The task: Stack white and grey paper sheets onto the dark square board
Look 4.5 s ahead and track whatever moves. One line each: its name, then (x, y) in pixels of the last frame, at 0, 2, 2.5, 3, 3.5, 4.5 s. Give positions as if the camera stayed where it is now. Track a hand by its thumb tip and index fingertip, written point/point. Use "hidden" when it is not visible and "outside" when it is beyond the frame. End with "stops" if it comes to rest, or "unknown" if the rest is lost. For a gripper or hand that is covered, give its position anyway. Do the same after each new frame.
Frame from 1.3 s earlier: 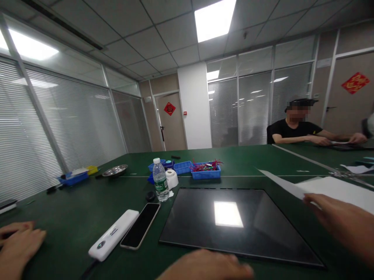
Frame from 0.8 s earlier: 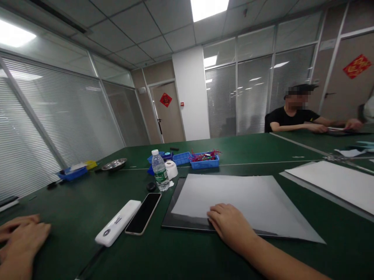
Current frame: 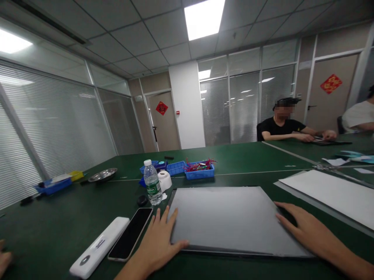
translucent grey paper sheet: (228, 217) (184, 208) (184, 208) (184, 208) hidden hidden
translucent grey paper sheet: (321, 206) (325, 219) (261, 215) (249, 217) (236, 215) (182, 197)
left hand: (187, 241)/(178, 208) outside/(230, 262) (183, 221)/(180, 210) (181, 224)/(180, 211) (180, 228)/(183, 215) (179, 228)/(181, 217)
right hand: (276, 212)/(276, 203) (293, 234)/(271, 217) (261, 251)/(246, 232) (303, 209)/(300, 210) (289, 220)/(282, 199) unknown

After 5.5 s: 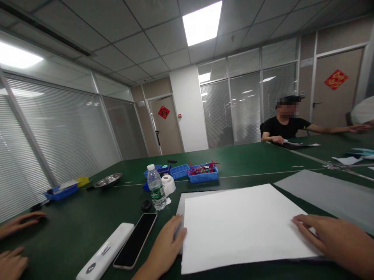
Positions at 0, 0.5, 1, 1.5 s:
translucent grey paper sheet: (333, 194) (333, 194) (352, 194) hidden
left hand: (184, 231)/(183, 219) (182, 235)/(181, 217) (182, 233)/(186, 225) (182, 233)/(186, 227)
right hand: (298, 225)/(295, 224) (298, 228)/(291, 224) (325, 211)/(321, 200) unknown

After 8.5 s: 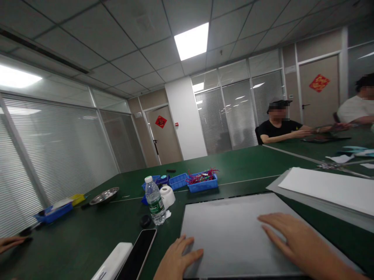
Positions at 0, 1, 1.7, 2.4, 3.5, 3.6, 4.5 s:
translucent grey paper sheet: (321, 208) (321, 208) (321, 208) (321, 208) (321, 208) (321, 208) (372, 206)
white paper sheet: (333, 188) (354, 193) (292, 213) (246, 229) (235, 229) stops
left hand: outside/(201, 251) (188, 269)/(190, 241) (188, 272)/(188, 244) outside/(192, 241) (191, 276)/(190, 247) (191, 274)/(190, 247) (188, 261)/(189, 249)
right hand: (269, 233)/(260, 223) (343, 203)/(344, 207) (280, 233)/(265, 229) (289, 215)/(292, 212) (292, 217)/(296, 223) (297, 211)/(295, 210) (318, 200)/(316, 204)

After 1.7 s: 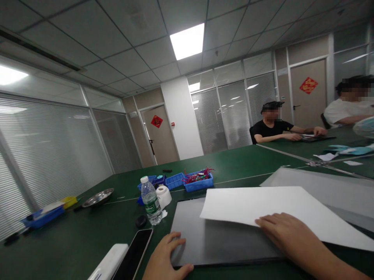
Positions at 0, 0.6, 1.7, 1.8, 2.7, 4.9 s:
translucent grey paper sheet: (268, 187) (268, 187) (268, 187) (268, 187) (268, 187) (345, 194)
translucent grey paper sheet: (327, 191) (327, 191) (327, 191) (327, 191) (350, 199) (229, 225)
white paper sheet: (280, 208) (239, 225) (229, 225) stops
left hand: (184, 268)/(184, 241) outside/(188, 239) (187, 272)/(186, 245) (187, 270)/(186, 244) (184, 257)/(185, 247) (185, 268)/(180, 245)
right hand: (270, 227)/(257, 224) (279, 210)/(281, 207) (281, 211)/(285, 217) (285, 206)/(284, 205) (304, 195)/(302, 199) (318, 201)/(322, 203)

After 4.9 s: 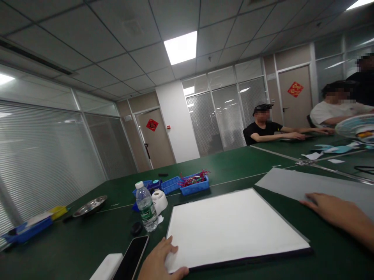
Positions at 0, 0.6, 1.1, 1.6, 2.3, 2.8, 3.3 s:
translucent grey paper sheet: (327, 191) (301, 211) (268, 221) (254, 223) (225, 224) stops
left hand: (181, 272)/(176, 250) (179, 271)/(175, 256) (179, 268)/(176, 254) (181, 272)/(173, 235) (181, 270)/(172, 238) stops
right hand: (305, 198)/(309, 200) (273, 219)/(256, 214) (255, 235)/(247, 228) (281, 206)/(292, 215) (269, 210)/(273, 204) (269, 216)/(267, 206) (268, 216)/(266, 208)

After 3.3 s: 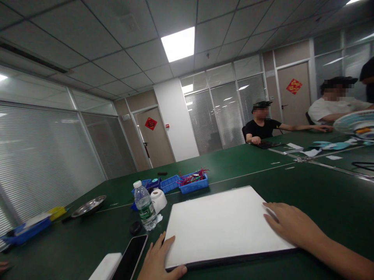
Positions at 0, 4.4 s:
left hand: (181, 268)/(172, 239) outside/(170, 245)
right hand: (267, 214)/(265, 205) (297, 201)/(288, 196)

